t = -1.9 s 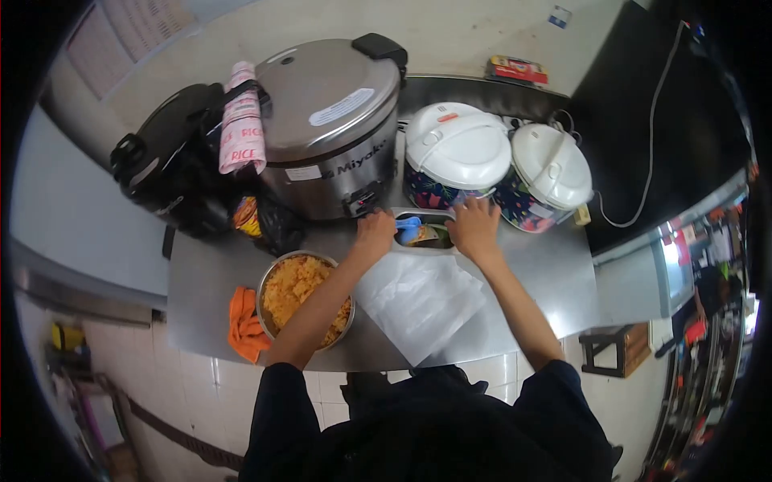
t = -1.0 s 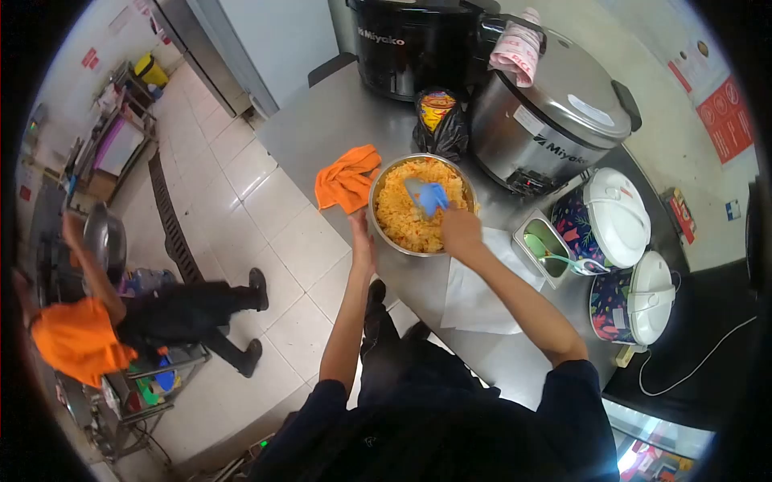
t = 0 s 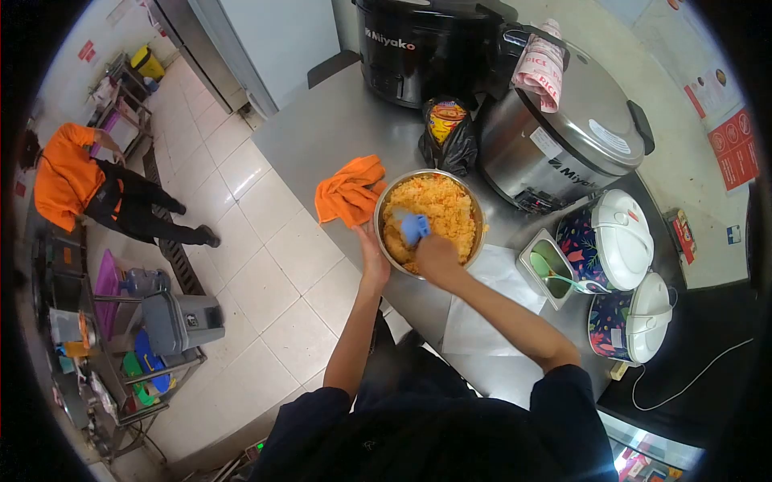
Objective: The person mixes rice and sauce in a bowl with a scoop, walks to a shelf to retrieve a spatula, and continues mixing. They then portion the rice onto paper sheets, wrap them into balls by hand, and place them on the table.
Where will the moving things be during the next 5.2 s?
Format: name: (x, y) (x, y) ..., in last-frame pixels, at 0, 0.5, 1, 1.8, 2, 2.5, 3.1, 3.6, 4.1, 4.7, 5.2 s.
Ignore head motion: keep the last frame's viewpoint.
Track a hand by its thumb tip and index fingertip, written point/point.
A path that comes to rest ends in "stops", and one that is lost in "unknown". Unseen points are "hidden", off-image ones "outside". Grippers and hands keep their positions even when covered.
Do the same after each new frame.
blue-handled rice scoop: (413, 228) (422, 231) (514, 304) (483, 295) (414, 242) (418, 248) stops
small rectangular steel container: (549, 269) (549, 269) (549, 269) (549, 269) (549, 269) (542, 272) (584, 340) stops
white paper wrapper with rice portion: (489, 312) (489, 312) (489, 312) (489, 312) (489, 312) (485, 307) (476, 304) stops
left hand: (352, 224)/(381, 212) (350, 232)/(379, 219) (464, 342)/(465, 311) (432, 330)/(429, 313) (421, 326)/(417, 324) (496, 297)/(496, 297) (504, 269)/(509, 263) (513, 270)/(516, 265) (513, 270)/(514, 265) (515, 280)/(506, 259) (514, 275)/(506, 260)
right hand: (426, 253)/(430, 248) (432, 243)/(433, 255) (522, 329)/(514, 325) (503, 339)/(517, 320) (452, 283)/(453, 259) (558, 296)/(549, 303) (561, 328)/(567, 325) (534, 288)/(547, 285) (523, 331)/(535, 321) (518, 346)/(521, 333) (508, 353)/(511, 342)

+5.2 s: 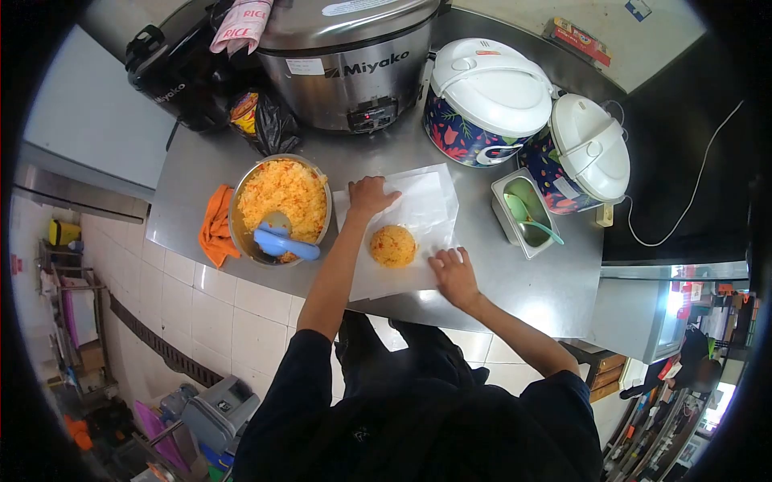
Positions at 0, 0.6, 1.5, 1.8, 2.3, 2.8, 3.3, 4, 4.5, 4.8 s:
blue-handled rice scoop: (279, 240) (279, 240) (279, 240) (279, 240) (279, 240) (279, 240) (279, 240) (279, 240) (268, 236) (248, 187)
white paper wrapper with rice portion: (397, 241) (398, 242) (396, 254) (395, 255) (394, 250) (402, 249) (395, 246) (426, 196) (433, 195) (433, 195)
left hand: (396, 198)/(380, 189) (403, 270)/(402, 261) (370, 263)/(368, 257) (366, 271)/(368, 261) (366, 264)/(369, 257) (382, 259)/(388, 247) (367, 238)/(387, 236) (427, 266)/(424, 241) (247, 292)/(256, 287) (208, 265)/(221, 242)
right hand: (441, 278)/(436, 264) (427, 255)/(425, 249) (425, 256)/(421, 249) (427, 256)/(423, 247) (421, 241)/(422, 232) (413, 244)/(417, 240) (384, 245)/(398, 238) (443, 177)/(461, 181) (279, 251)/(288, 236) (261, 200)/(260, 188)

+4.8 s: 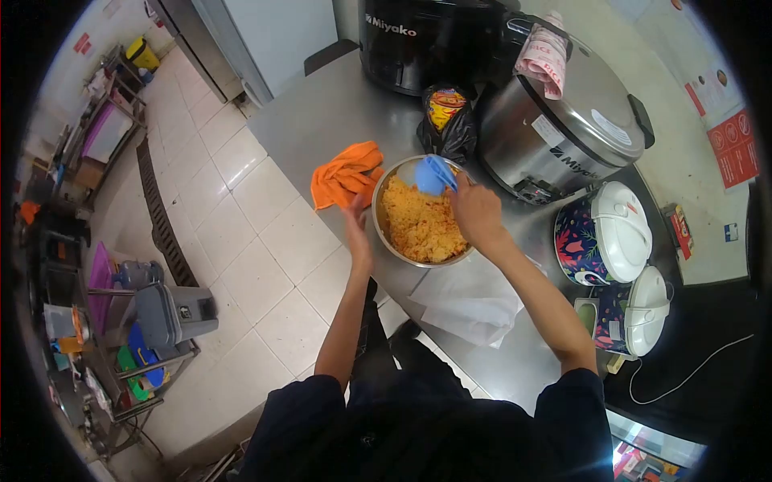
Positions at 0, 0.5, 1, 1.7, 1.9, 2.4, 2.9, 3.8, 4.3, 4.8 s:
blue-handled rice scoop: (432, 176) (406, 219) (417, 195) (431, 206) (482, 217) (502, 300) (476, 313) (423, 229) stops
white paper wrapper with rice portion: (470, 304) (470, 304) (470, 304) (470, 304) (470, 304) (479, 293) (493, 306) (494, 312) (493, 311) (502, 312)
left hand: (341, 209)/(360, 196) (351, 201)/(376, 184) (345, 199)/(374, 182) (380, 258)/(377, 250) (471, 303)/(468, 290) (483, 367)/(486, 350) (456, 312)/(452, 308) (492, 271)/(498, 266) (499, 282)/(504, 269) (497, 281)/(497, 267)
right hand: (454, 202)/(460, 192) (421, 240)/(426, 239) (434, 222)/(445, 211) (447, 218)/(442, 231) (501, 234)/(491, 246) (511, 326)/(508, 321) (500, 354)/(501, 327) (532, 296)/(540, 287) (550, 293)/(570, 285) (516, 355)/(518, 332)

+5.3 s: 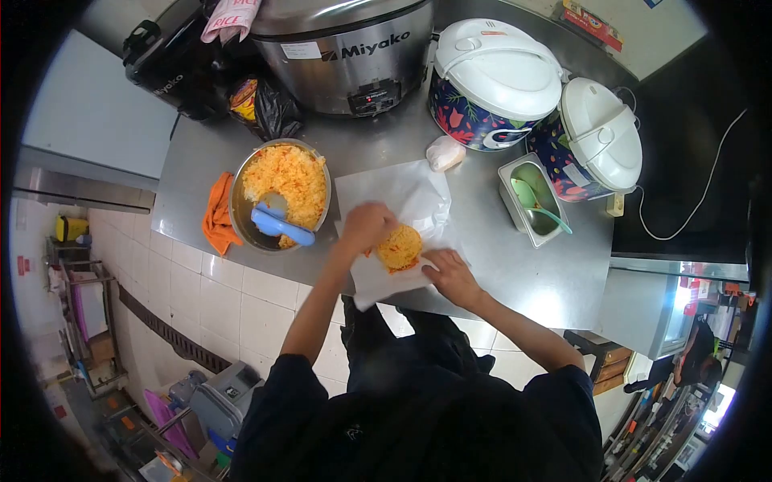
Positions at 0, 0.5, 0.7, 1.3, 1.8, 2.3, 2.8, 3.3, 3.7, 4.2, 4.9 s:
blue-handled rice scoop: (274, 219) (274, 219) (274, 219) (274, 219) (274, 219) (274, 219) (274, 219) (274, 219) (265, 219) (277, 173) (278, 207)
white paper wrapper with rice portion: (399, 243) (403, 244) (402, 250) (403, 255) (402, 247) (415, 249) (413, 232) (447, 197) (458, 197) stops
left hand: (394, 226)/(390, 225) (406, 269)/(402, 260) (389, 256)/(383, 257) (377, 276)/(379, 265) (381, 246)/(383, 231) (405, 258)/(409, 240) (389, 222)/(402, 217) (441, 270)/(443, 245) (373, 271)/(366, 259) (222, 252)/(231, 233) (216, 252)/(228, 223)
right hand: (434, 279)/(427, 270) (430, 257)/(430, 248) (423, 247)/(424, 231) (433, 255)/(429, 243) (417, 226)/(417, 217) (423, 214)/(405, 221) (406, 220)/(412, 225) (471, 170)/(480, 184) (279, 223)/(284, 205) (292, 186)/(290, 171) (274, 212)/(287, 222)

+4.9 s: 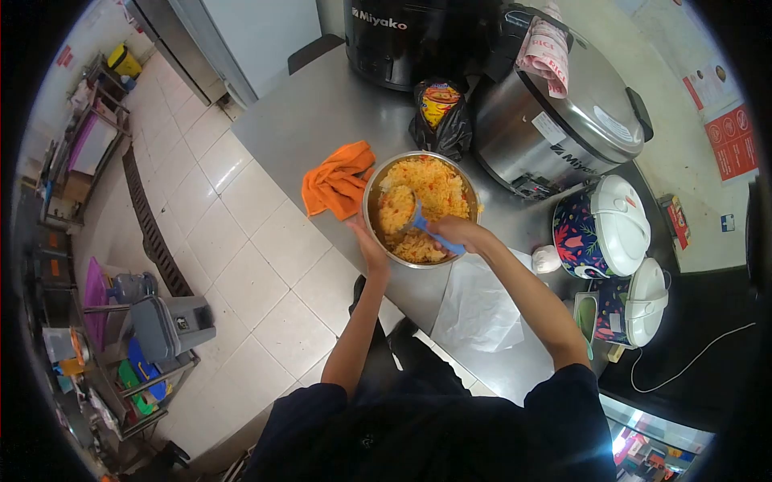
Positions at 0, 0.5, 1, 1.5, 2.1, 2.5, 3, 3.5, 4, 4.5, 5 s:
blue-handled rice scoop: (415, 218) (429, 195) (398, 216) (509, 277) (484, 304) (417, 226) stops
white paper wrapper with rice portion: (539, 296) (539, 296) (539, 296) (539, 296) (539, 296) (539, 296) (543, 299) (559, 332) stops
white paper wrapper with rice portion: (480, 307) (480, 307) (480, 307) (480, 307) (480, 307) (480, 307) (480, 307) (489, 301) stops
left hand: (346, 222)/(365, 200) (343, 215)/(359, 194) (342, 212)/(362, 190) (417, 296)/(411, 291) (411, 286)/(408, 283) (385, 296)/(383, 293) (473, 297)/(470, 297) (503, 258)/(509, 246) (509, 265)/(511, 258) (491, 261)/(491, 252) (455, 310)/(435, 332)
right hand: (427, 227)/(432, 243) (451, 216)/(455, 207) (418, 236)/(422, 239) (526, 299)/(516, 300) (503, 342)/(510, 319) (464, 276)/(471, 246) (534, 309)/(543, 295) (525, 343)/(519, 348) (535, 344)/(535, 336) (518, 353)/(521, 339) (516, 347)/(519, 339)

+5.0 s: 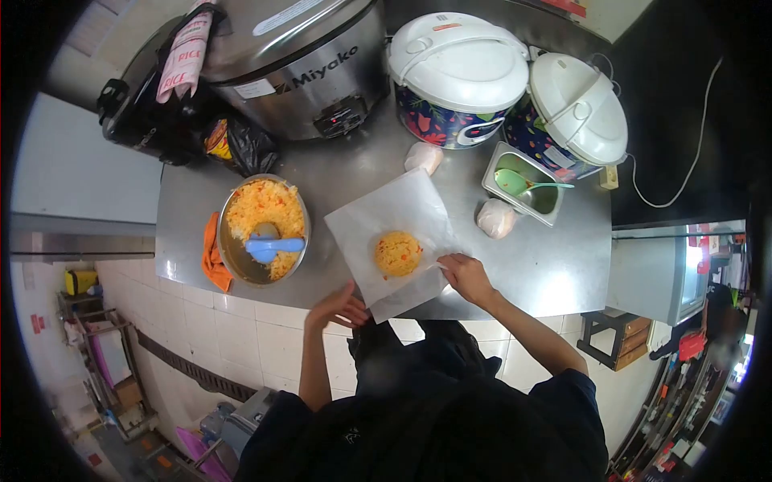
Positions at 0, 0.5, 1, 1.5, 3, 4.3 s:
white paper wrapper with rice portion: (394, 248) (396, 248) (397, 248) (399, 245) (400, 251) (402, 228)
left hand: (352, 284)/(355, 313) (343, 256)/(351, 261) (375, 202)/(366, 197) (415, 269)/(409, 264) (377, 271)/(377, 266) (390, 227)/(386, 212)
right hand: (446, 273)/(442, 263) (452, 287)/(441, 269) (446, 290)/(433, 264) (423, 260)/(418, 254) (422, 232)/(415, 225) (411, 215)/(404, 216)

